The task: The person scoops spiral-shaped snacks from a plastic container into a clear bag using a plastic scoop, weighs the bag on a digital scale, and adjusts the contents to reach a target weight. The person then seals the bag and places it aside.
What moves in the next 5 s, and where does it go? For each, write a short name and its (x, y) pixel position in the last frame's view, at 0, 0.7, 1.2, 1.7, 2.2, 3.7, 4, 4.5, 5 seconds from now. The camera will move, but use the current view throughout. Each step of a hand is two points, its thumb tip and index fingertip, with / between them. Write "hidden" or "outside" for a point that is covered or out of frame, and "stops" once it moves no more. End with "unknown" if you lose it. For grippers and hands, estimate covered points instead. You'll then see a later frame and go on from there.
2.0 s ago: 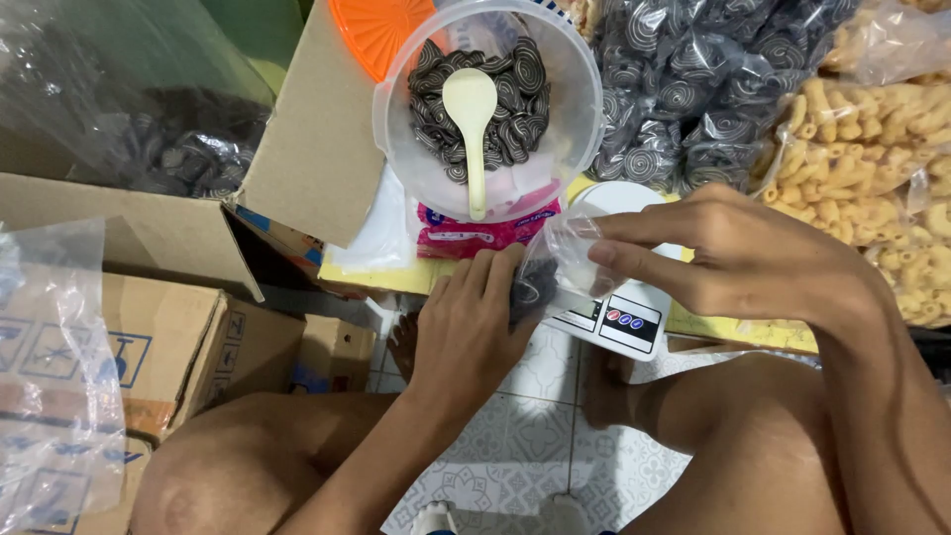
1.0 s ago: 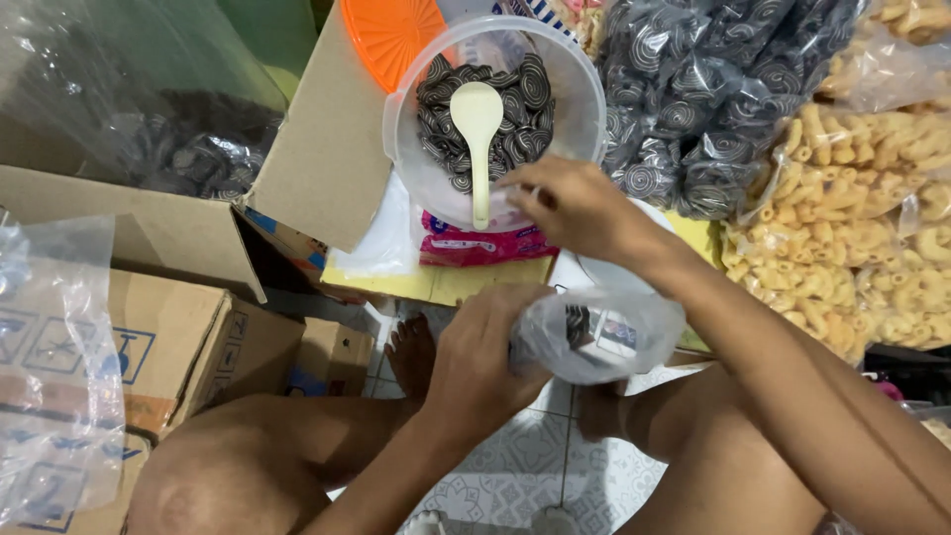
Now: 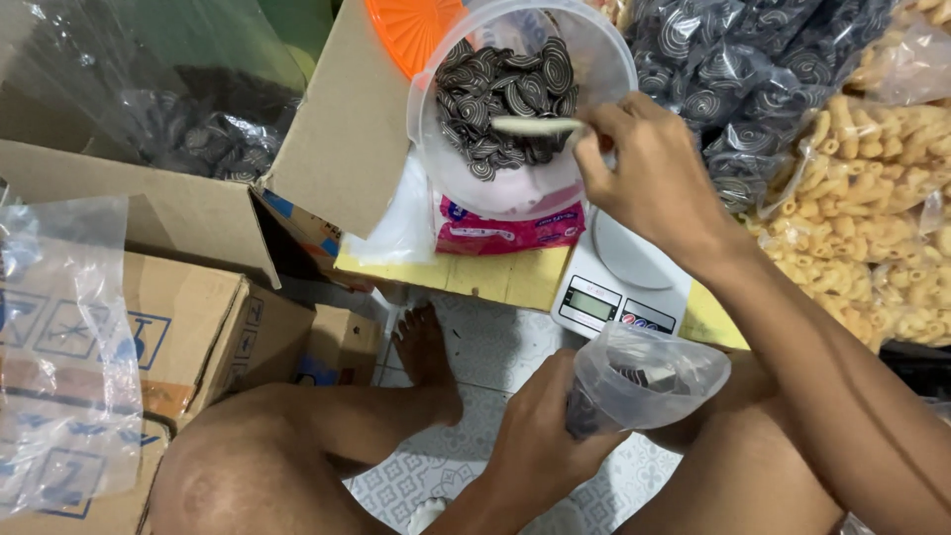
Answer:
cream plastic scoop: (553, 126) (511, 147) (515, 143) (555, 135) (577, 180) (518, 149) (513, 153) (511, 133) (510, 143)
clear bag of spiral snacks: (633, 383) (634, 384) (605, 344) (509, 275) (513, 271) (604, 340) (538, 295) (544, 300) (496, 273)
left hand: (628, 421)/(597, 378) (631, 426)/(596, 384) (616, 396)/(581, 353) (552, 303)/(523, 286) (548, 300)/(513, 257) (595, 389)/(576, 315) (572, 333)/(544, 295) (576, 337)/(550, 305) (537, 297)/(511, 272)
right hand: (586, 140)/(576, 129) (538, 171)/(532, 167) (545, 174)/(522, 150) (621, 167)/(586, 133) (665, 198)/(639, 180) (547, 182)/(535, 152) (542, 197)/(530, 160) (541, 182)/(524, 143) (544, 174)/(527, 147)

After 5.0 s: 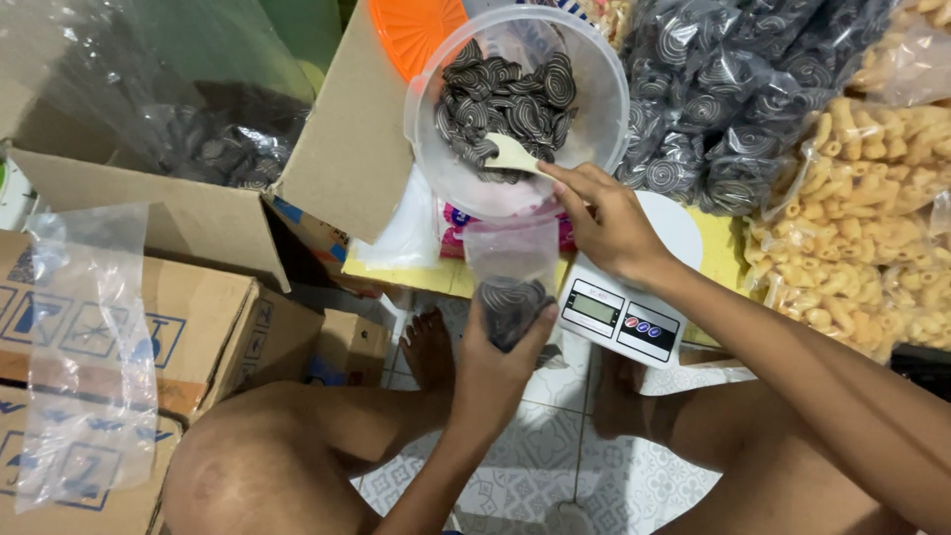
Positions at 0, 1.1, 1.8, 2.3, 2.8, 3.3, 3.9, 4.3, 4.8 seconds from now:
cream plastic scoop: (525, 160) (559, 132) (579, 190) (577, 172) (523, 191) (494, 175) (506, 157) (510, 151) (526, 148)
clear bag of spiral snacks: (511, 287) (490, 266) (504, 270) (583, 343) (602, 360) (594, 358) (586, 340) (544, 303) (483, 258)
left hand: (553, 311)/(526, 285) (539, 291)/(499, 264) (538, 302)/(501, 262) (589, 382)/(559, 302) (593, 397)/(576, 320) (581, 397)/(567, 321) (586, 383)/(561, 309) (563, 353)/(527, 289) (521, 290)/(483, 260)
right hand: (558, 188)/(540, 161) (627, 165)/(599, 138) (663, 218)/(636, 202) (620, 203)/(598, 177) (551, 207)/(545, 209) (520, 197)/(511, 172) (550, 201)/(524, 159) (545, 195)/(530, 153) (584, 189)/(555, 152)

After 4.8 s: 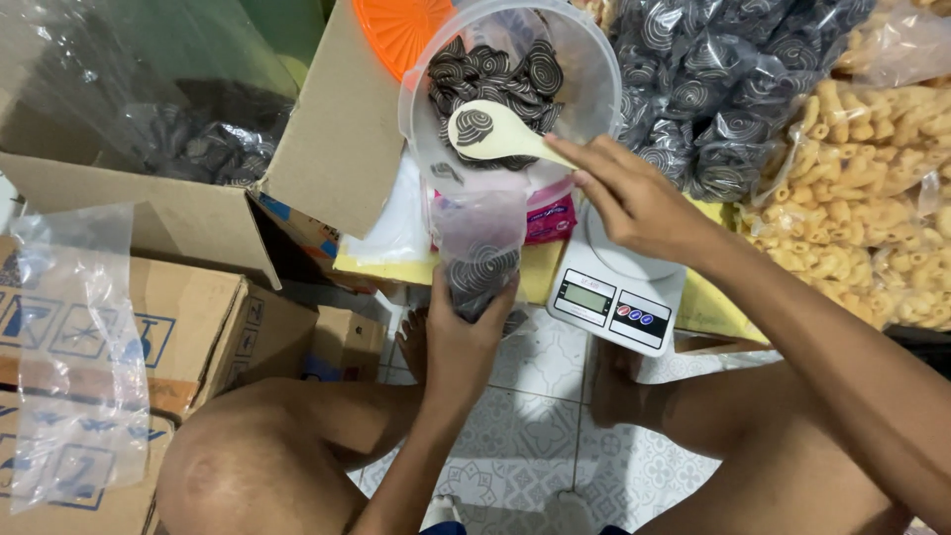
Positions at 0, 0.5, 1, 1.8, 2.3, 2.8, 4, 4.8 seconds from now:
cream plastic scoop: (520, 140) (547, 160) (562, 154) (557, 180) (510, 162) (530, 140) (534, 168) (498, 148)
clear bag of spiral snacks: (480, 253) (476, 250) (480, 247) (377, 269) (412, 273) (422, 261) (468, 249) (478, 219)
left hand: (519, 283)/(480, 254) (523, 275)/(482, 254) (524, 283)/(458, 228) (402, 292)/(362, 254) (447, 302)/(394, 254) (458, 278)/(415, 238) (497, 272)/(467, 243) (502, 224)/(462, 171)
right hand: (580, 180)/(550, 143) (622, 186)/(584, 155) (659, 192)/(639, 166) (592, 195)/(587, 174) (545, 189)/(530, 165) (567, 178)/(559, 155) (646, 180)/(575, 190) (533, 138)/(530, 130)

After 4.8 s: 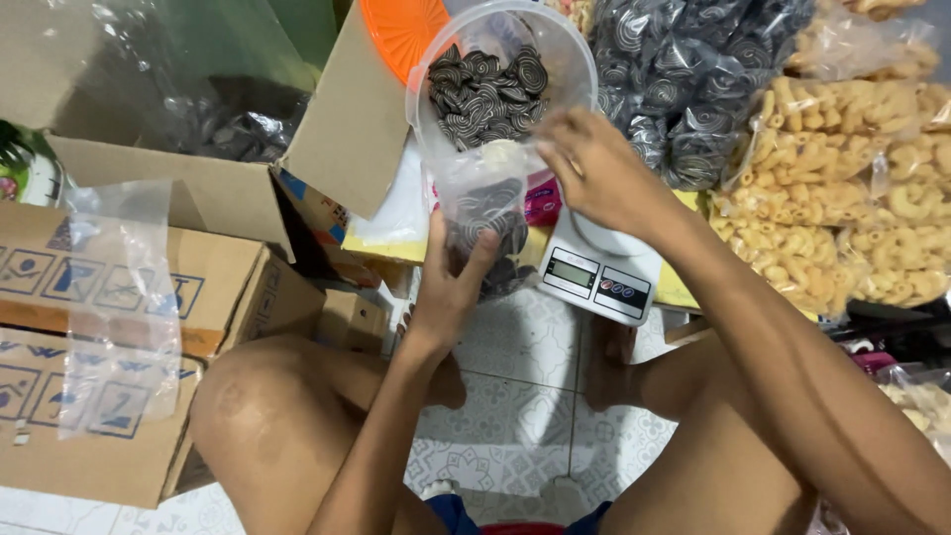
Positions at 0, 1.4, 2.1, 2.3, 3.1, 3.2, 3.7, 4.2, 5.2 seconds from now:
cream plastic scoop: (507, 158) (629, 165) stops
clear bag of spiral snacks: (487, 223) (636, 206) (612, 157) (597, 166) (636, 156) (625, 176) (598, 189) (575, 198) (612, 203)
left hand: (510, 225)/(472, 181) (661, 235)/(642, 138) (661, 139)/(645, 119) (628, 144)/(612, 113) (650, 160)/(648, 118) (620, 151)/(632, 112) (549, 118)/(542, 118) (560, 188)/(597, 131) (648, 207)/(621, 190)
right hand: (536, 151)/(533, 145) (669, 155)/(666, 141) (655, 126)/(651, 110) (640, 126)/(632, 110) (673, 100)/(681, 37) (615, 167)/(625, 82) (603, 224)/(605, 158) (616, 158)/(601, 151) (630, 169)/(637, 154)

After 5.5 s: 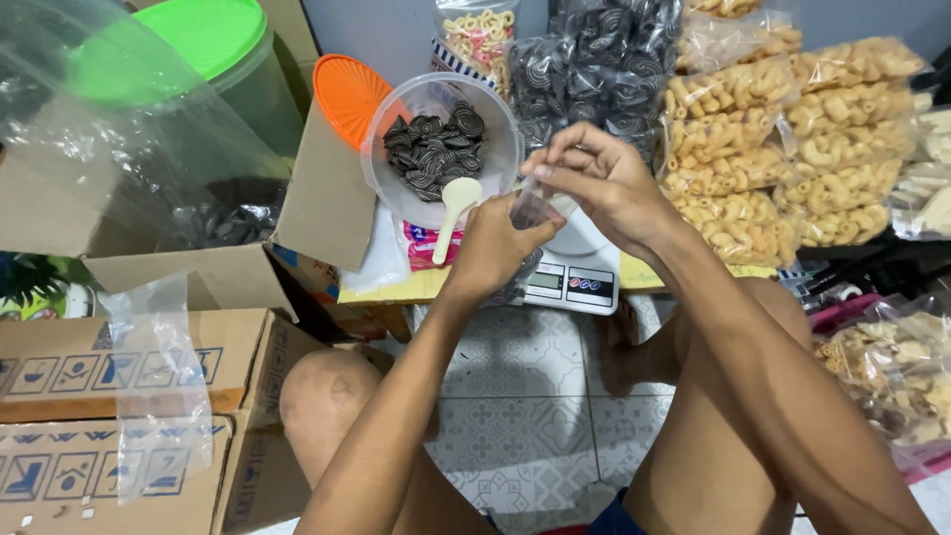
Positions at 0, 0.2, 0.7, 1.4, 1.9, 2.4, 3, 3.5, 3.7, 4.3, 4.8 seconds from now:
clear bag of spiral snacks: (526, 238) (535, 233) (531, 231) (549, 241) (530, 258) (533, 257) (527, 248) (562, 247) (572, 181) (561, 261) (552, 222)
left hand: (571, 232)/(557, 223) (573, 223)/(561, 217) (562, 245)/(538, 237) (579, 244)/(573, 241) (573, 234)/(568, 234) (574, 249)/(565, 249) (550, 260)/(544, 262) (529, 195)/(549, 195) (530, 189)/(535, 169) (568, 247)/(535, 144) (571, 231)/(565, 188)
right hand: (540, 170)/(547, 152) (558, 157)/(569, 115) (539, 205)/(534, 186) (576, 141)/(584, 120) (575, 173)/(576, 163) (591, 191)/(592, 182) (666, 124)/(677, 117) (580, 180)/(576, 175) (608, 130)/(606, 131) (584, 182)/(582, 176) (585, 157)/(582, 159)

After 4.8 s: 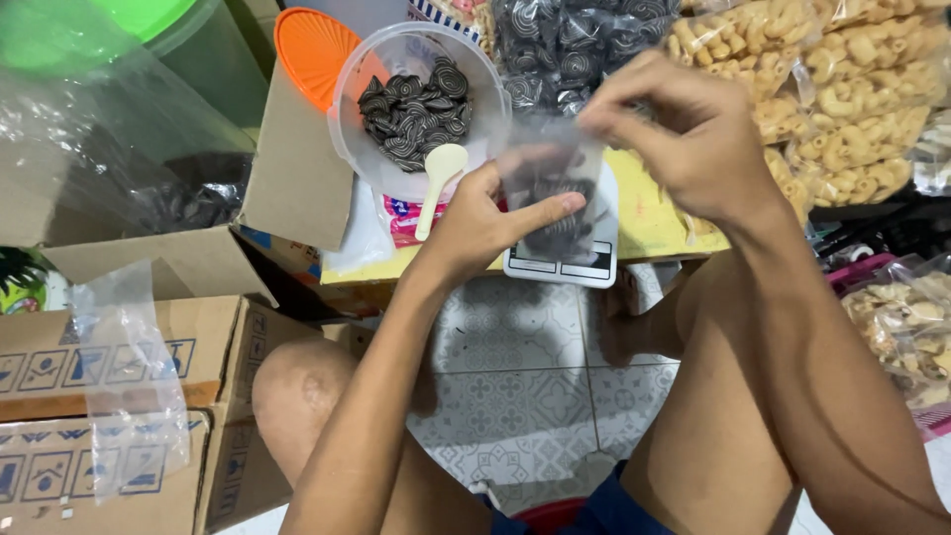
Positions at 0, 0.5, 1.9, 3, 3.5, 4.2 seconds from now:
clear bag of spiral snacks: (554, 193) (547, 202) (600, 88) (608, 139) (575, 135) (575, 155)
left hand: (575, 202)/(568, 153) (554, 196)/(561, 187) (556, 292)/(566, 247) (558, 173)/(552, 135) (546, 177)/(543, 130) (523, 176)/(536, 182)
right hand: (591, 117)/(588, 119) (574, 181)/(558, 63) (654, 38)/(627, 52) (656, 84)/(636, 99) (627, 110)/(605, 120) (657, 139)/(651, 174)

